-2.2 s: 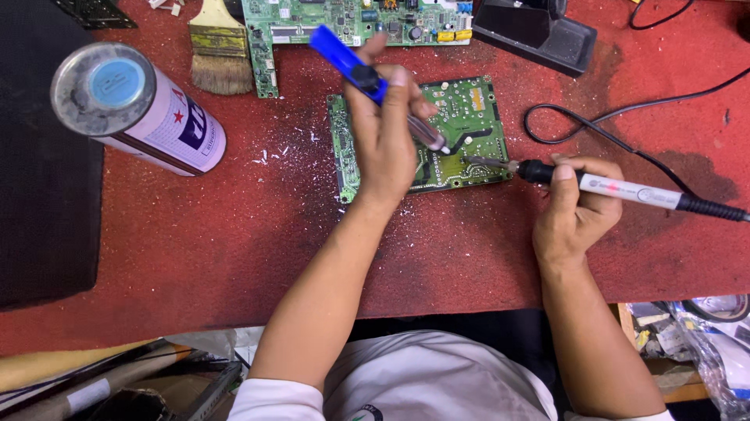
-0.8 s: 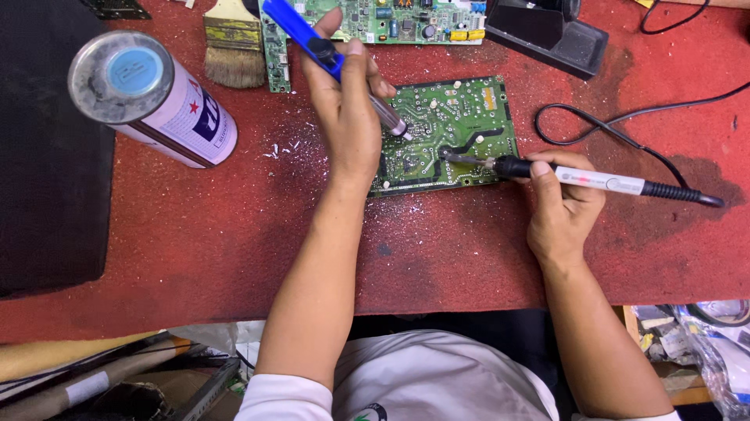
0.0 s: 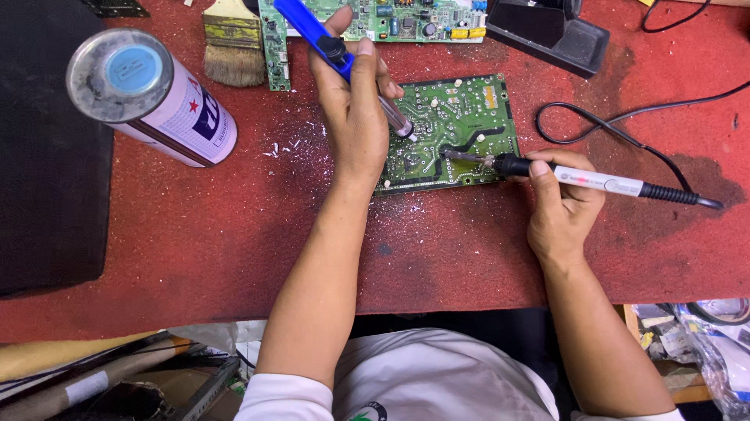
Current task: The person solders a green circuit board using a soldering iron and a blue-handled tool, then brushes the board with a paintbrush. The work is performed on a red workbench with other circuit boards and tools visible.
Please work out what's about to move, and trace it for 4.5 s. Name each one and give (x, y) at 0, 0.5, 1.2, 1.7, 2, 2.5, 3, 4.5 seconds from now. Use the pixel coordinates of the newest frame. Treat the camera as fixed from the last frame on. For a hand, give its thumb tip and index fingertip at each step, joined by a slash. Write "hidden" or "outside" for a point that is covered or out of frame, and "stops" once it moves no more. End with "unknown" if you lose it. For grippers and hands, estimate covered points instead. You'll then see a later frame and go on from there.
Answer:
white and black soldering iron: (574, 177) (576, 176) (574, 175) (561, 137) (554, 120) (558, 118) (575, 160) (578, 184)
blue and silver desoldering pump: (345, 64) (345, 64) (346, 64) (354, 65) (359, 66) (369, 69) (377, 73) (265, 67)
left hand: (363, 49)/(344, 17) (363, 49)/(347, 18) (366, 51)/(349, 17) (374, 51)/(358, 17) (380, 53)/(368, 21) (390, 58)/(378, 26) (397, 62)/(387, 30) (269, 59)/(235, 23)
right hand: (540, 161)/(537, 159) (539, 163)/(538, 158) (537, 161)/(534, 157) (510, 135)/(508, 135) (497, 130)/(502, 127) (497, 126)/(509, 129) (527, 148)/(528, 154) (537, 163)/(538, 158)

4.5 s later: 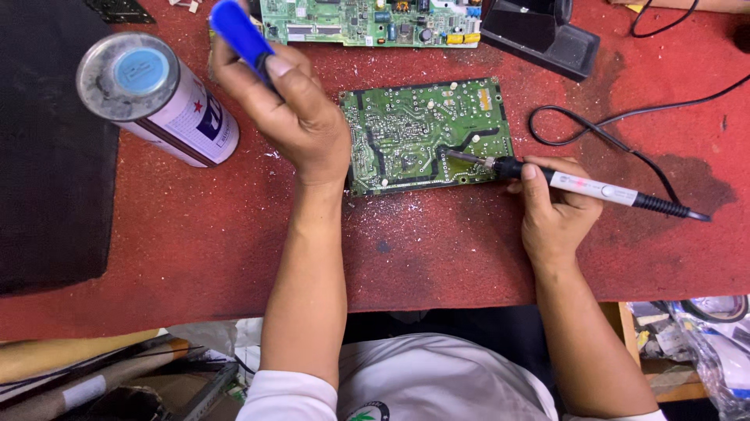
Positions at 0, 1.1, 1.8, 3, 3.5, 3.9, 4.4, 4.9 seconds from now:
white and black soldering iron: (571, 182) (511, 201) (511, 201) (509, 196) (508, 151) (513, 143) (520, 173) (521, 172)
blue and silver desoldering pump: (267, 68) (312, 82) (313, 83) (316, 83) (310, 77) (312, 70) (313, 69) (320, 69)
left hand: (271, 60)/(239, 27) (279, 55)/(322, 39) (280, 56)/(322, 42) (286, 55)/(328, 42) (292, 51)/(318, 39) (328, 57)/(317, 31) (328, 58)/(317, 33) (339, 58)/(325, 32)
right hand: (530, 162)/(532, 158) (470, 194)/(479, 173) (468, 194)/(476, 174) (465, 182)/(471, 169) (459, 150)/(464, 142) (465, 138)/(470, 139) (480, 158)/(483, 157) (480, 157)/(482, 157)

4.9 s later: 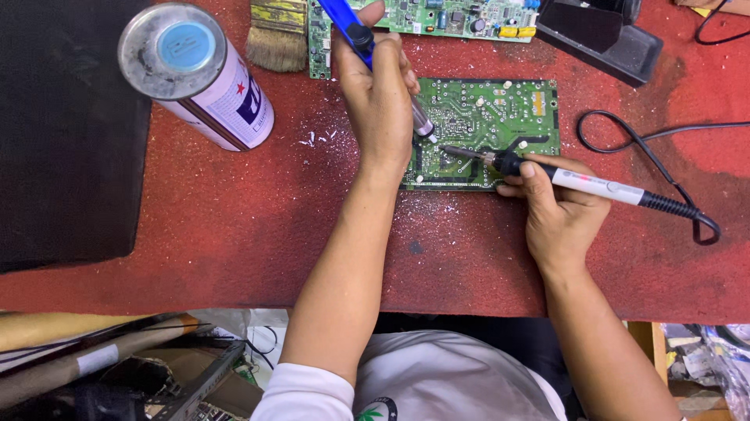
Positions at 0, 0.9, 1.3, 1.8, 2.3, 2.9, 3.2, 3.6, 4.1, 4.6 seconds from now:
white and black soldering iron: (572, 180) (570, 182) (571, 180) (602, 177) (612, 173) (594, 169) (615, 161) (584, 177) (578, 179) (608, 175)
blue and silver desoldering pump: (370, 55) (375, 54) (379, 54) (463, 60) (388, 47) (297, 48) (319, 58) (365, 62) (382, 65) (386, 69)
left hand: (392, 44)/(380, 15) (396, 50)/(384, 13) (402, 51)/(391, 13) (490, 57)/(486, 19) (415, 54)/(427, 22) (305, 32)/(287, 10) (297, 39)/(309, 16) (347, 31)/(382, 20) (365, 31)/(401, 19) (368, 38)/(404, 24)
right hand: (528, 161)/(529, 161) (524, 164)/(527, 158) (527, 162)/(528, 158) (561, 154)/(560, 151) (578, 149)/(574, 149) (559, 149)/(555, 152) (589, 137)/(579, 139) (544, 156)/(543, 156) (536, 157)/(534, 157) (571, 150)/(567, 156)

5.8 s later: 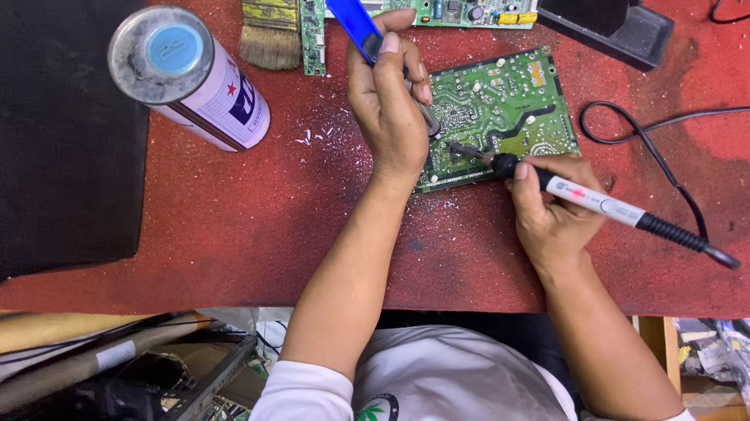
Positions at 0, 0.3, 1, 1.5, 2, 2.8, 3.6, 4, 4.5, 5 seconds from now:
white and black soldering iron: (570, 192) (566, 194) (579, 181) (643, 173) (594, 180) (592, 178) (622, 158) (615, 163) (596, 167) (603, 164)
blue and silver desoldering pump: (383, 58) (382, 58) (389, 60) (474, 60) (362, 36) (338, 54) (337, 34) (355, 41) (392, 48) (387, 49)
left hand: (388, 44)/(405, 25) (386, 42)/(404, 26) (394, 45)/(415, 26) (502, 69)/(485, 11) (366, 49)/(383, 14) (318, 34)/(325, 0) (353, 23)/outside (365, 29)/outside (409, 37)/outside (401, 38)/outside
right hand: (524, 164)/(529, 162) (519, 166)/(525, 164) (534, 152)/(533, 157) (609, 139)/(608, 146) (548, 153)/(553, 153) (547, 152)/(547, 154) (590, 132)/(593, 127) (580, 139)/(582, 135) (555, 145)/(560, 141) (563, 141)/(568, 138)

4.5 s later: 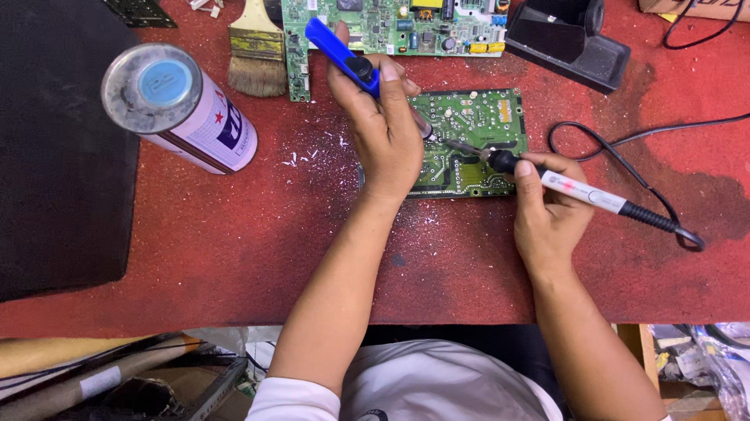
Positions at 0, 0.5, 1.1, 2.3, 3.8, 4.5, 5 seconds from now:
white and black soldering iron: (562, 184) (568, 181) (567, 179) (563, 180) (553, 164) (567, 158) (647, 154)
blue and silver desoldering pump: (369, 80) (364, 80) (372, 80) (368, 79) (372, 81) (377, 81) (518, 107)
left hand: (383, 70)/(340, 34) (377, 70)/(334, 34) (387, 74)/(345, 36) (381, 73)/(340, 33) (384, 72)/(346, 34) (390, 75)/(352, 35) (517, 122)/(510, 75)
right hand: (525, 164)/(529, 160) (531, 160)/(537, 157) (531, 158)/(534, 156) (528, 160)/(531, 158) (509, 149)/(513, 147) (518, 143)/(520, 144) (613, 124)/(607, 132)

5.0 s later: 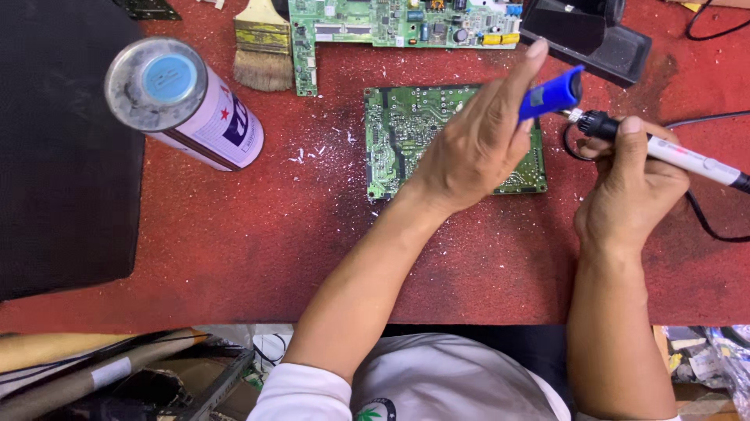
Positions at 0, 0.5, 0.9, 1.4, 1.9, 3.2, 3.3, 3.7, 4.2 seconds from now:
white and black soldering iron: (668, 152) (595, 162) (586, 163) (585, 162) (582, 162) (572, 179) (572, 177) (573, 173) (647, 157)
blue and silver desoldering pump: (533, 103) (314, 68) (285, 67) (322, 76) (363, 73) (372, 73) (372, 72) (372, 72) (497, 84)
left hand: (531, 118)/(526, 69) (292, 67)/(347, 88) (285, 63)/(255, 31) (299, 60)/(283, 25) (369, 60)/(345, 26) (377, 63)/(358, 26) (376, 62)/(359, 26) (378, 63)/(361, 27) (510, 96)/(482, 30)
right hand: (633, 120)/(626, 128) (548, 142)/(554, 140) (541, 142)/(545, 139) (550, 142)/(547, 137) (546, 141)/(542, 141) (531, 157)/(531, 149) (529, 157)/(532, 148) (530, 154)/(529, 146) (612, 128)/(606, 128)

